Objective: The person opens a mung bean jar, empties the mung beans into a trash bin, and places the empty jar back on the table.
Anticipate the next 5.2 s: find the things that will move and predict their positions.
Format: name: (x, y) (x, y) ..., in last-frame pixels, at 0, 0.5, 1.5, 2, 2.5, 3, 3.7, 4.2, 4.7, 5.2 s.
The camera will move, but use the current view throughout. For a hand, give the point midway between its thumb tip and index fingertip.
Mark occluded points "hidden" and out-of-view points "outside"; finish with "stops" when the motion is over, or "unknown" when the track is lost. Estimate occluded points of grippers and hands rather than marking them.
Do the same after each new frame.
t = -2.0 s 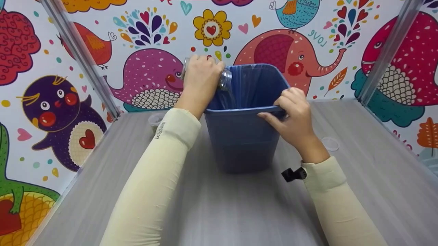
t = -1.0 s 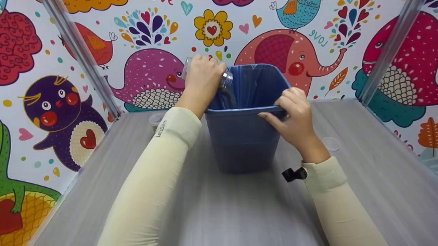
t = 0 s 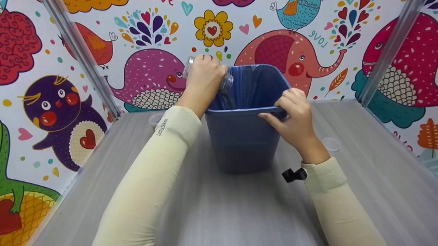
tall clear plastic jar: (208, 75) (209, 75) (211, 72) (212, 71) (217, 72) (222, 72) (216, 70) (210, 70) (207, 68) (195, 71)

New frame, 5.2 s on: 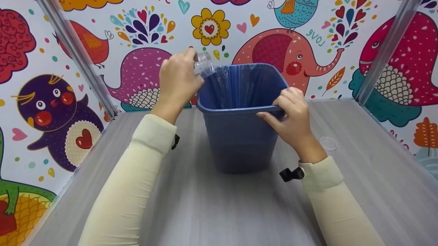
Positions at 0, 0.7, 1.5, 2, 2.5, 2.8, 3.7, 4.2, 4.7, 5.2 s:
tall clear plastic jar: (192, 70) (177, 90) (186, 134) (212, 157) (246, 170) (256, 175) (282, 175) (293, 164) (294, 158) (294, 151)
left hand: (199, 67) (188, 90) (197, 128) (226, 152) (258, 167) (266, 170) (292, 174) (296, 167) (301, 158) (299, 143)

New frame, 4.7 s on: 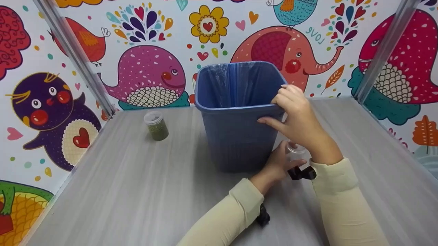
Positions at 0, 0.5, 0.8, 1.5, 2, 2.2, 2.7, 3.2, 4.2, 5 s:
tall clear plastic jar: (294, 157) (293, 150) stops
left hand: (300, 157) (298, 142) (298, 139) (294, 139) (291, 151) (289, 158) (267, 172) (235, 169) (167, 139) (149, 122)

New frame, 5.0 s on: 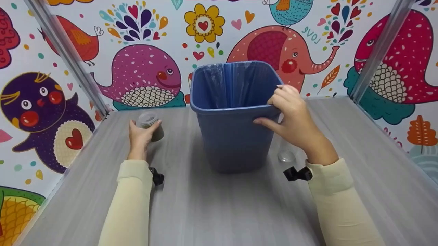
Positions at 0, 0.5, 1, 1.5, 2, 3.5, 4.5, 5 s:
lidded jar of green mung beans: (151, 127) (150, 127) (151, 127) (153, 128) (157, 132) (181, 155) (198, 175) (220, 187)
left hand: (144, 122) (146, 122) (150, 123) (155, 127) (160, 132) (187, 154) (205, 175) (228, 189)

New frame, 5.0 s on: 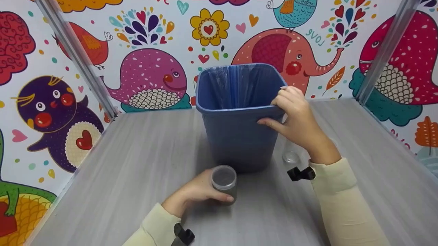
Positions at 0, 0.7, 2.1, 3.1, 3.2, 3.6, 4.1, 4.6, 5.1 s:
lidded jar of green mung beans: (224, 185) (242, 185) stops
left hand: (232, 189) (250, 191) stops
right hand: (265, 118) (265, 118) (262, 132) (233, 178) (232, 180) (231, 181) (231, 183) (230, 184) (230, 186)

